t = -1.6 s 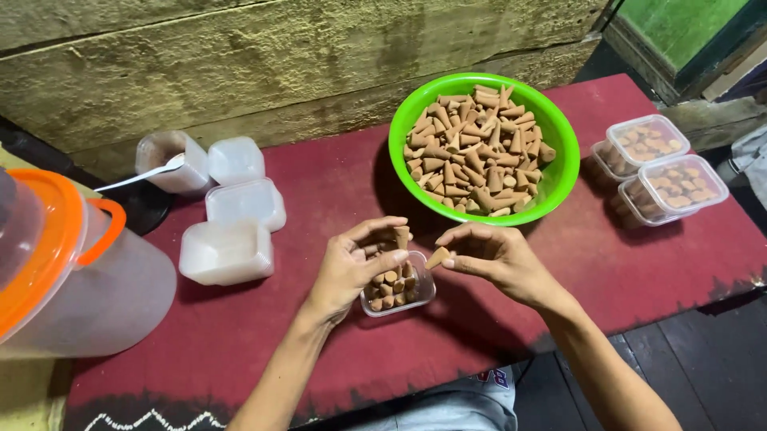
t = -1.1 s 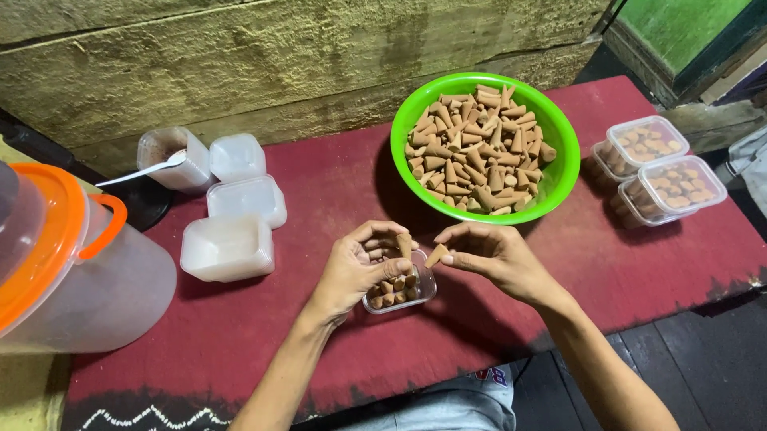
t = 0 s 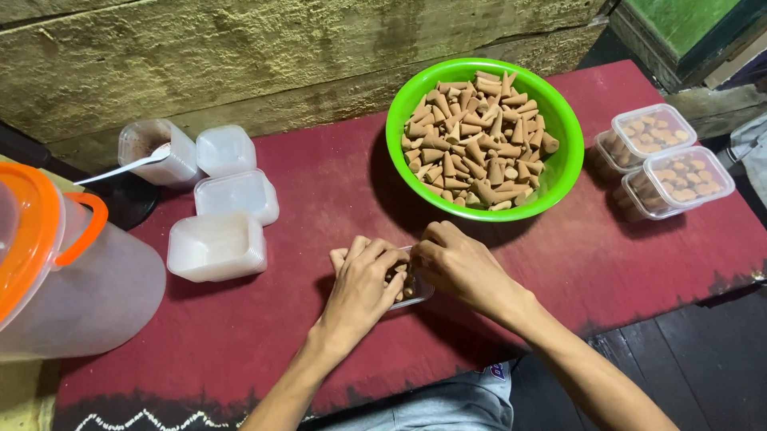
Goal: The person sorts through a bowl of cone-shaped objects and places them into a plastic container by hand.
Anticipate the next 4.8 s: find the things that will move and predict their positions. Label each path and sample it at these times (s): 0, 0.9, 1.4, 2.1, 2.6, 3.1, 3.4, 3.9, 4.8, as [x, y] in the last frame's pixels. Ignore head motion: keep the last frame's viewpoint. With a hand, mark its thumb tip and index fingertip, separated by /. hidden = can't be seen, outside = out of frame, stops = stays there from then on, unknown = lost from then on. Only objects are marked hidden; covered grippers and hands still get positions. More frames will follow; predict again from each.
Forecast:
left hand: [403, 277]/[408, 262] [390, 288]/[399, 274] [377, 281]/[389, 263] [377, 295]/[384, 272] [376, 290]/[394, 263] [354, 287]/[376, 260] [353, 276]/[369, 267] [365, 263]/[371, 252] [457, 176]/[455, 161]
right hand: [425, 270]/[428, 263] [424, 275]/[428, 271] [427, 273]/[434, 271] [408, 277]/[400, 262] [412, 280]/[409, 273] [415, 281]/[411, 270] [428, 267]/[430, 268] [429, 255]/[436, 246] [503, 161]/[509, 133]

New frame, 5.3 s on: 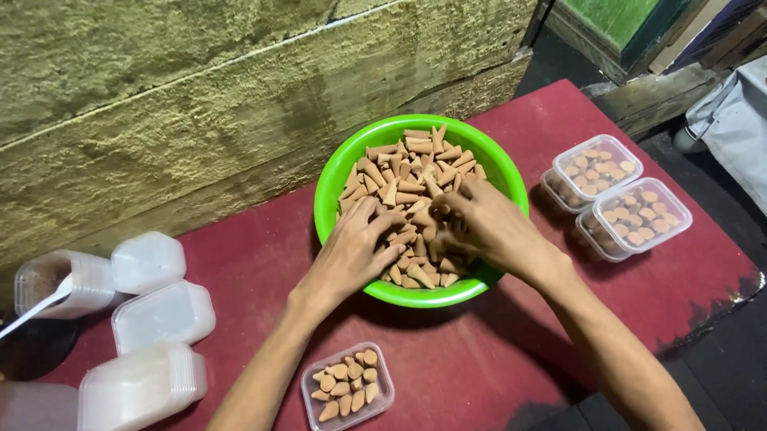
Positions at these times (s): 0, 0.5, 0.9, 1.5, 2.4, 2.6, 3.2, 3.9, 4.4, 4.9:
left hand: [398, 251]/[402, 227] [388, 245]/[395, 226] [391, 259]/[394, 238] [418, 256]/[417, 241] [449, 234]/[450, 235] [450, 227]/[453, 238] [437, 224]/[438, 199] [428, 234]/[430, 218] [439, 277]/[441, 266] [440, 236]/[441, 225]
right hand: [438, 242]/[438, 203] [447, 228]/[445, 213] [434, 256]/[439, 242] [452, 250]/[455, 236] [487, 199]/[494, 186] [487, 200]/[494, 188] [483, 206]/[490, 189] [484, 205]/[491, 193] [484, 207]/[492, 197] [490, 201]/[496, 192]

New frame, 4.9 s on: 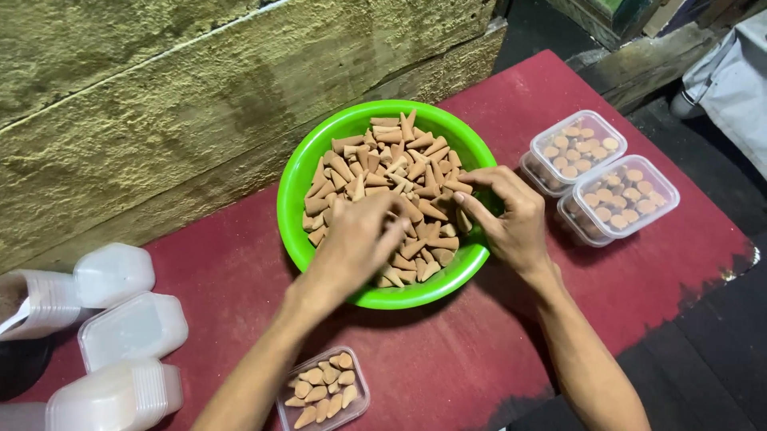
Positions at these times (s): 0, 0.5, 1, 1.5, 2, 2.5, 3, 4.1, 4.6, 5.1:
tan incense cone: [458, 187] [456, 189] [456, 190] [455, 191] [456, 191] [455, 192] [453, 195] [437, 212] stops
left hand: [406, 232]/[407, 219] [389, 285]/[397, 261] [389, 254]/[392, 225] [400, 282]/[396, 269] [387, 268]/[394, 260] [397, 275]/[397, 256] [351, 262]/[353, 244] [369, 237]/[371, 227] [377, 255]/[374, 230] [383, 260]/[365, 252]
right hand: [457, 191]/[463, 180] [456, 195]/[462, 181] [456, 195]/[461, 183] [455, 196]/[459, 184] [455, 196]/[461, 185] [454, 198]/[459, 186] [452, 199]/[455, 189] [435, 217]/[434, 203] stops

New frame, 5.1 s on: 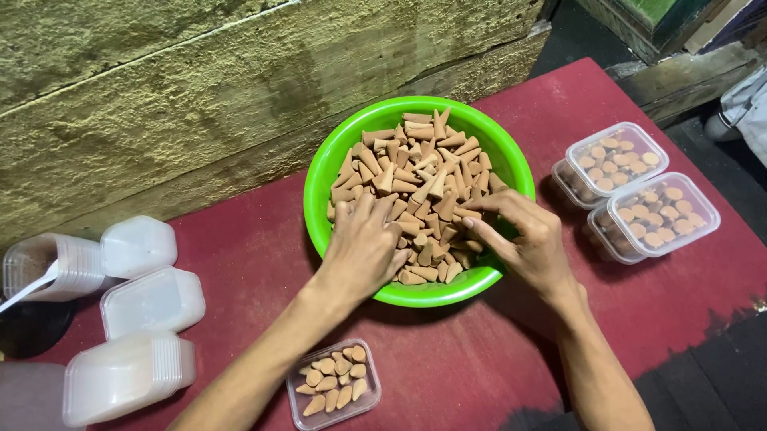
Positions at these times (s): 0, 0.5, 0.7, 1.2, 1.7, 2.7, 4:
left hand: [404, 255]/[386, 246] [389, 255]/[385, 256] [381, 256]/[377, 258] [392, 246]/[379, 244] [374, 265]/[371, 260] [377, 263]/[376, 250] [389, 266]/[369, 255]

